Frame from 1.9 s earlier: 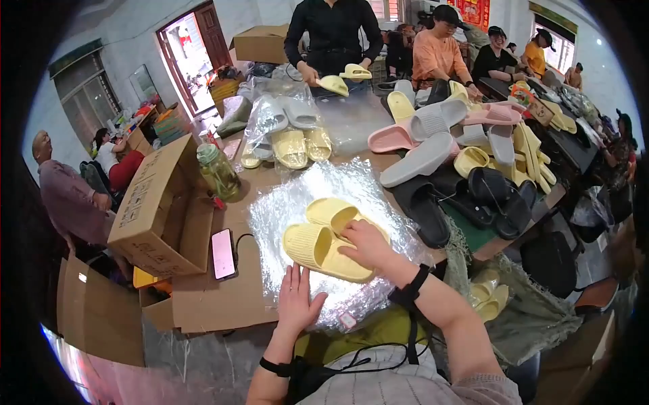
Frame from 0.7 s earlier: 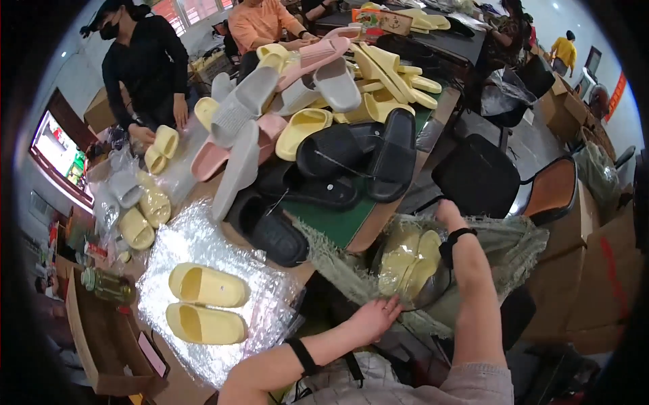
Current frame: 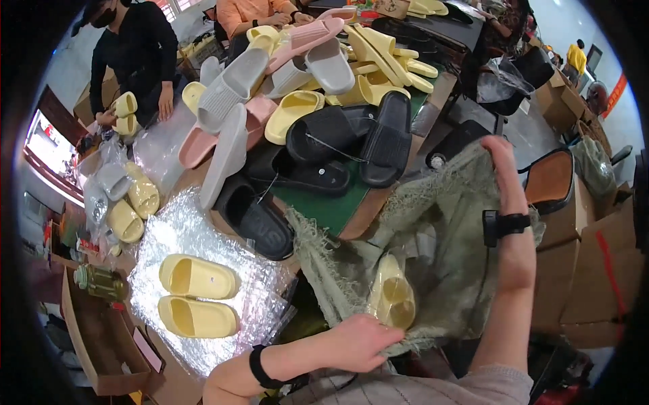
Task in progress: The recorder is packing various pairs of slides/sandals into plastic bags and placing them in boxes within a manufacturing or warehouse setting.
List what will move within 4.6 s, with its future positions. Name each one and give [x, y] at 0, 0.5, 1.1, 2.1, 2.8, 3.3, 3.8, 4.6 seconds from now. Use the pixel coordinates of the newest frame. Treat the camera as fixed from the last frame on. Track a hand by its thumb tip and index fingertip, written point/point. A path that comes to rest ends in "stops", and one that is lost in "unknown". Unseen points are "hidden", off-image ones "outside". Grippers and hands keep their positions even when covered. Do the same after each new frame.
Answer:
green woven sack: [421, 258] [410, 265] [412, 260] [418, 259] [414, 273] [413, 273] [418, 252] [407, 266]
left hand: [377, 356]/[387, 341] [359, 342]/[377, 324] [360, 353]/[362, 334] [367, 346]/[382, 322] [358, 345]/[368, 335] [357, 342]/[357, 330] [367, 329]/[387, 305] [360, 342]/[374, 319]
right hand: [483, 138]/[479, 143] [398, 236]/[394, 219] [416, 230]/[420, 225] [458, 160]/[459, 150] [416, 257]/[417, 253] [433, 260]/[432, 255] [498, 172]/[486, 167] [457, 242]/[465, 225]

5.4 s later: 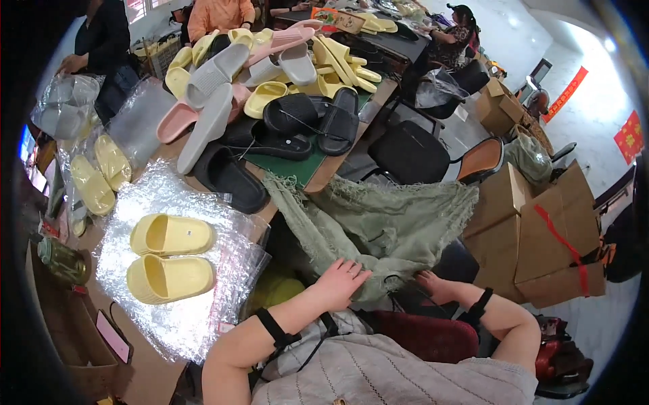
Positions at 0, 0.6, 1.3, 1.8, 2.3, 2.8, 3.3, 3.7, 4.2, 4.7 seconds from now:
pair of yellow slides: [170, 256] [170, 256] [170, 256] [170, 256] [170, 256] [170, 256] [163, 260] [175, 248] [194, 248] [227, 216]
green woven sack: [380, 231] [381, 230] [382, 243] [374, 241] [363, 226] [370, 243] [335, 257] stops
left hand: [349, 300]/[369, 272] [331, 296]/[344, 276] [352, 294]/[367, 276] [344, 293]/[356, 279] [327, 309]/[334, 293] [329, 303]/[340, 282] [179, 317]/[169, 307] [183, 310]/[170, 302] [188, 309]/[171, 293] [196, 312]/[183, 297]
right hand: [421, 303]/[415, 277] [389, 278]/[388, 266] [437, 311]/[433, 304] [387, 212]/[392, 213] [373, 171]/[377, 166] [351, 212]/[360, 211] [190, 270]/[187, 246] [169, 247]/[176, 238] [193, 246]/[201, 240] [238, 215]/[240, 210]

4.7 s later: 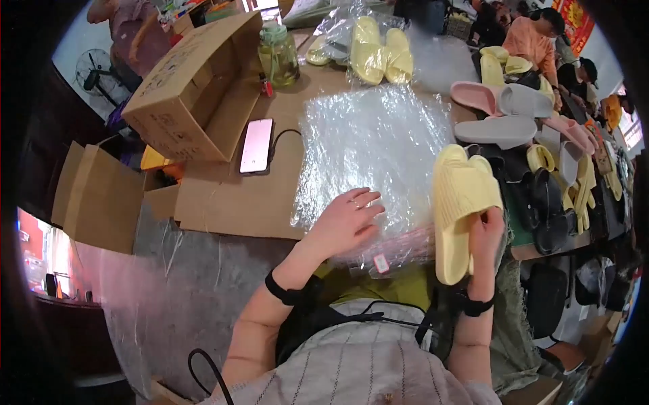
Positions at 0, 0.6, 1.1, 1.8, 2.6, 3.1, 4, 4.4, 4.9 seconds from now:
pair of yellow slides: [464, 202] [455, 234] [440, 244] [443, 242] [414, 227] [389, 162] [389, 168] stops
clear plastic bag: [373, 167] [375, 171] [378, 171] [376, 170] [389, 167] [393, 157] [386, 172] stops
left hand: [371, 225]/[379, 206] [377, 230]/[379, 214] [369, 215]/[371, 210] [375, 229]/[376, 215] [407, 231]/[415, 219] [397, 239]/[407, 228] [367, 229]/[358, 179] [367, 229]/[355, 178] [363, 226]/[337, 168]
right hand: [473, 212]/[477, 211] [468, 243]/[471, 226] [453, 249]/[457, 231] [456, 250]/[459, 232] [415, 233]/[425, 232] [390, 160]/[400, 158] [404, 240]/[409, 201] [384, 164]/[398, 165] [385, 162]/[394, 166]

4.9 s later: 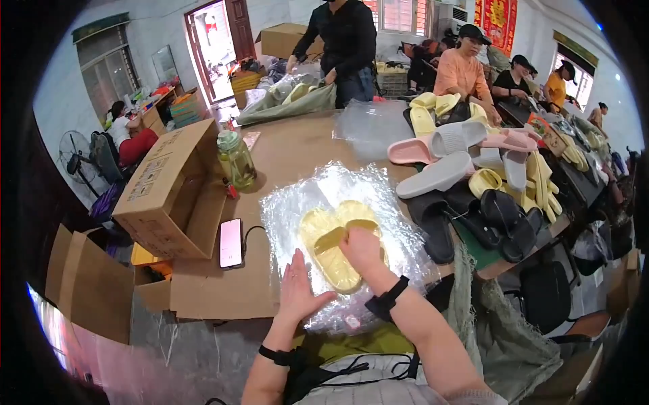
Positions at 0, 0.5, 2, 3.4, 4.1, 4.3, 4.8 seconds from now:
pair of yellow slides: [341, 241] [346, 247] hidden hidden [484, 331] [484, 331] hidden
green woven sack: [502, 334] [502, 334] [482, 349] [510, 343] stops
pair of black slides: [444, 218] [444, 218] [444, 218] [401, 242] [384, 235] [338, 259] [384, 246]
left hand: [333, 296]/[298, 252] [327, 289]/[301, 255] [326, 287]/[309, 259] [330, 290]/[316, 261] [319, 290]/[307, 261] [319, 289]/[309, 268] [334, 289]/[315, 261]
right hand: [340, 237]/[349, 239] [348, 242]/[356, 243] [468, 258]/[473, 253] [405, 253]/[411, 249] [372, 230]/[379, 228] [331, 253]/[339, 246] [382, 242]/[392, 242]

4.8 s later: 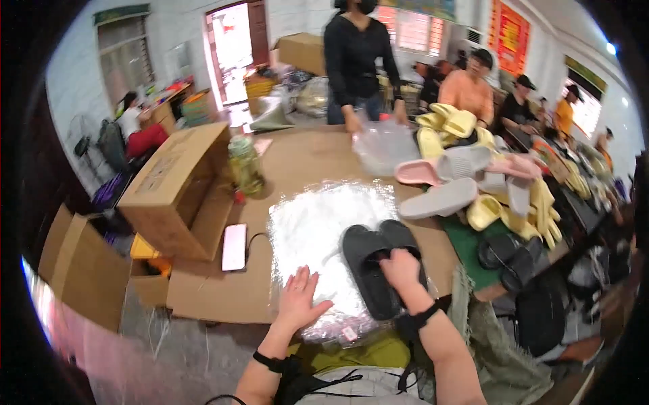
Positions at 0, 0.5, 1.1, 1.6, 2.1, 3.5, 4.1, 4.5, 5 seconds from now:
pair of black slides: [383, 263] [401, 264] [397, 263] [396, 264] [395, 265] [394, 266] [394, 266] [394, 266] [427, 276]
left hand: [331, 302]/[314, 274] [332, 303]/[318, 275] [351, 318]/[348, 293] [340, 316]/[343, 294] [340, 314]/[341, 295] [340, 313]/[341, 296] [340, 313]/[340, 296] [335, 307]/[340, 294] [336, 307]/[340, 294]
right hand: [382, 259]/[391, 260] [398, 259]/[410, 260] [395, 258]/[407, 259] [393, 260]/[405, 260] [392, 259]/[405, 260] [392, 260]/[404, 259] [391, 259]/[404, 259] [395, 258]/[406, 261] [434, 283]/[441, 274]

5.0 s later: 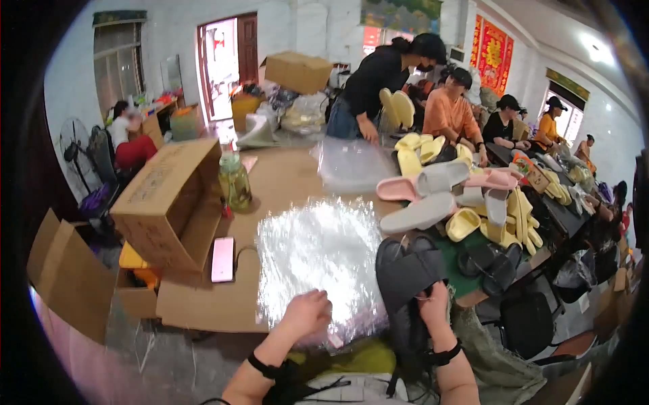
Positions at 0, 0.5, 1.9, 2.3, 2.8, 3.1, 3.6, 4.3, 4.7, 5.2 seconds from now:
pair of black slides: [411, 283] [382, 338] [337, 268] stops
clear plastic bag: [319, 265] [323, 265] [329, 273] stops
left hand: [324, 315]/[327, 302] [328, 301]/[326, 299] [302, 319]/[314, 308] [308, 336]/[316, 323] [314, 346]/[313, 330] [321, 350]/[324, 338] [308, 336]/[307, 331] [303, 315]/[295, 301] [329, 334]/[333, 308] [329, 334]/[328, 307]
right hand: [418, 290]/[424, 281] [396, 348]/[403, 337] [375, 327]/[371, 318] [420, 307]/[414, 295] [407, 311]/[404, 306] [405, 308]/[403, 300] [408, 304]/[409, 303] [350, 330]/[338, 314] [353, 331]/[342, 310] [400, 300]/[403, 281]

